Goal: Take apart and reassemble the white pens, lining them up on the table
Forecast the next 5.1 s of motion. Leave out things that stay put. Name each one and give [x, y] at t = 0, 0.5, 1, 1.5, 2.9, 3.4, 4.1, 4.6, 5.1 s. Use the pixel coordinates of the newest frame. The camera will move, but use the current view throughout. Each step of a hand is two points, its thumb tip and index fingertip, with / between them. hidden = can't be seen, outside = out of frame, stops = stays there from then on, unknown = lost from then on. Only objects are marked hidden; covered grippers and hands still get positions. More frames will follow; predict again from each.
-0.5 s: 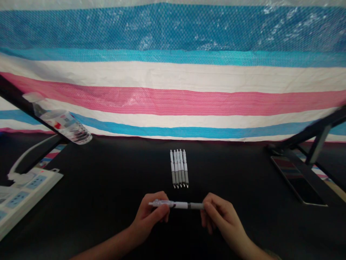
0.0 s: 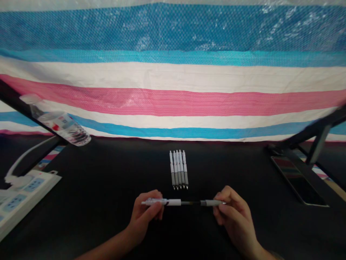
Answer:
white pen with grey grip: [181, 202] [181, 203] [180, 210] [178, 211] [175, 202] [170, 202] [167, 198] [166, 195] [165, 180]
left hand: [158, 202]/[161, 208] [161, 202]/[164, 209] [166, 209]/[171, 213] [166, 208]/[170, 217] [173, 198]/[174, 194] [171, 190]/[166, 172] [168, 185]/[163, 169] [166, 180]/[161, 167] [166, 168]/[162, 154]
right hand: [219, 203]/[218, 202] [215, 203]/[215, 204] [203, 211]/[201, 220] [200, 216]/[198, 219] [190, 217]/[196, 232] [190, 213]/[188, 221] [190, 213]/[189, 222] [190, 213]/[188, 219] [192, 205]/[190, 208]

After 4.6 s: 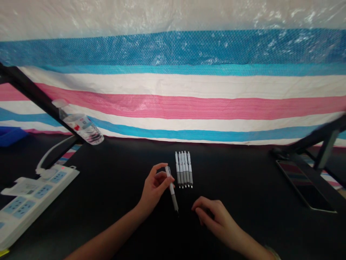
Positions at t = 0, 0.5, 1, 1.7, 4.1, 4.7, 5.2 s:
white pen with grey grip: [172, 191] [172, 177] [176, 170] [177, 171] [187, 168] stops
left hand: [173, 177]/[168, 166] [173, 167]/[168, 153] [175, 171]/[174, 160] [181, 191]/[184, 176] [185, 172]/[187, 166] [183, 167]/[184, 163] [176, 158]/[176, 155]
right hand: [194, 209]/[193, 215] [196, 201]/[194, 205] [200, 195]/[197, 196] [198, 192]/[189, 177] unknown

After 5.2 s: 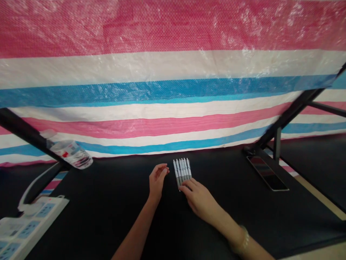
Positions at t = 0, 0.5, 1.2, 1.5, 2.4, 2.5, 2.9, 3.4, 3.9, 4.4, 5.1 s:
white pen with grey grip: [177, 176] [175, 179] [171, 185] [174, 188] [174, 187] [174, 187] [174, 187] [175, 188] [168, 183] [175, 188] [174, 189]
left hand: [166, 169]/[166, 166] [163, 168]/[161, 166] [172, 176]/[175, 174] [175, 177]/[177, 179] [175, 173]/[178, 176] [175, 174]/[178, 176] [175, 174]/[178, 176] [175, 174]/[177, 176] [163, 166]/[165, 167] [175, 176]/[175, 178] [174, 175]/[175, 178]
right hand: [188, 199]/[179, 193] [175, 198]/[172, 198] [182, 197]/[179, 196] [177, 199]/[171, 209] [175, 198]/[173, 203] [175, 198]/[172, 202] [176, 197]/[172, 202] [174, 201]/[173, 207] [172, 212]/[177, 213] [174, 203]/[178, 207] [177, 192]/[173, 204]

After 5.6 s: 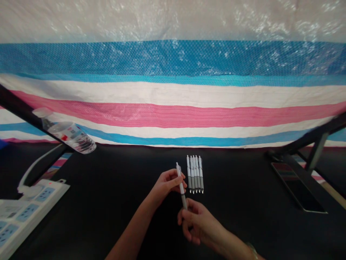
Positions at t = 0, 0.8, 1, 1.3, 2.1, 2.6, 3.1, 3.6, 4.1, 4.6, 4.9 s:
white pen with grey grip: [182, 190] [181, 188] [181, 187] [182, 188] [181, 185] [177, 181] [177, 177] [186, 173] [183, 175] stops
left hand: [185, 177]/[184, 178] [184, 175]/[183, 177] [183, 175]/[183, 177] [185, 176]/[185, 178] [183, 172]/[177, 159] [178, 169]/[171, 156] [179, 168]/[174, 155] [180, 173]/[186, 168] [181, 177]/[187, 176] stops
right hand: [182, 208]/[181, 212] [182, 206]/[182, 213] [185, 202]/[178, 212] [183, 206]/[183, 218] [186, 225]/[174, 217] [179, 241]/[179, 240] [179, 258]/[183, 255] [193, 207]/[189, 208] [192, 195]/[185, 190] [190, 195]/[188, 197] [190, 196]/[188, 198]

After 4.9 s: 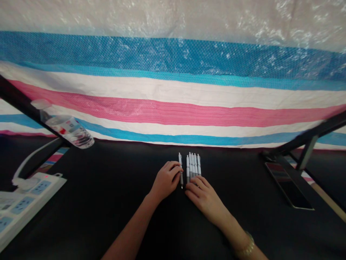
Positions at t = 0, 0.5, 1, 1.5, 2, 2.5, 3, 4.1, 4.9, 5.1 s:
white pen with grey grip: [188, 173] [188, 178] [187, 182] [179, 186] [181, 190] [179, 186] [179, 188] [180, 190] [177, 188] [180, 190]
left hand: [179, 173]/[184, 173] [178, 172]/[184, 169] [179, 167]/[179, 166] [178, 169]/[178, 169] [183, 172]/[180, 173] [180, 169]/[178, 170] [181, 169]/[179, 170] [181, 169]/[180, 170] [173, 163]/[173, 163] [180, 169]/[178, 171]
right hand: [187, 191]/[185, 194] [192, 192]/[187, 193] [199, 201]/[200, 204] [179, 207]/[170, 219] [178, 209]/[180, 228] [181, 201]/[174, 206] [182, 199]/[178, 204] [178, 209]/[182, 209] [177, 215]/[183, 211] [179, 209]/[184, 209]

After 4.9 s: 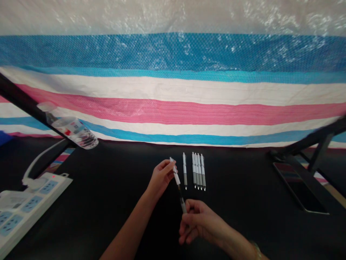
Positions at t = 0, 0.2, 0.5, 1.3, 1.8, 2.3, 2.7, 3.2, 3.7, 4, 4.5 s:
white pen with grey grip: [180, 189] [183, 192] [184, 191] [182, 188] [182, 188] [183, 189] [183, 188] [184, 188] [183, 186] [179, 181] [177, 177]
left hand: [176, 163]/[175, 164] [183, 170]/[181, 171] [185, 172]/[181, 173] [183, 170]/[181, 170] [183, 170]/[181, 171] [183, 171]/[182, 171] [183, 171]/[182, 171] [184, 170]/[180, 161] [180, 166]/[175, 161] [176, 163]/[170, 157] [177, 162]/[173, 155]
right hand: [181, 217]/[186, 213] [182, 211]/[188, 210] [183, 209]/[188, 210] [186, 201]/[179, 210] [185, 203]/[181, 207] [184, 205]/[184, 211] [186, 202]/[184, 213] [188, 210]/[176, 206] [194, 221]/[176, 208] [193, 227]/[174, 221] [192, 236]/[174, 233]

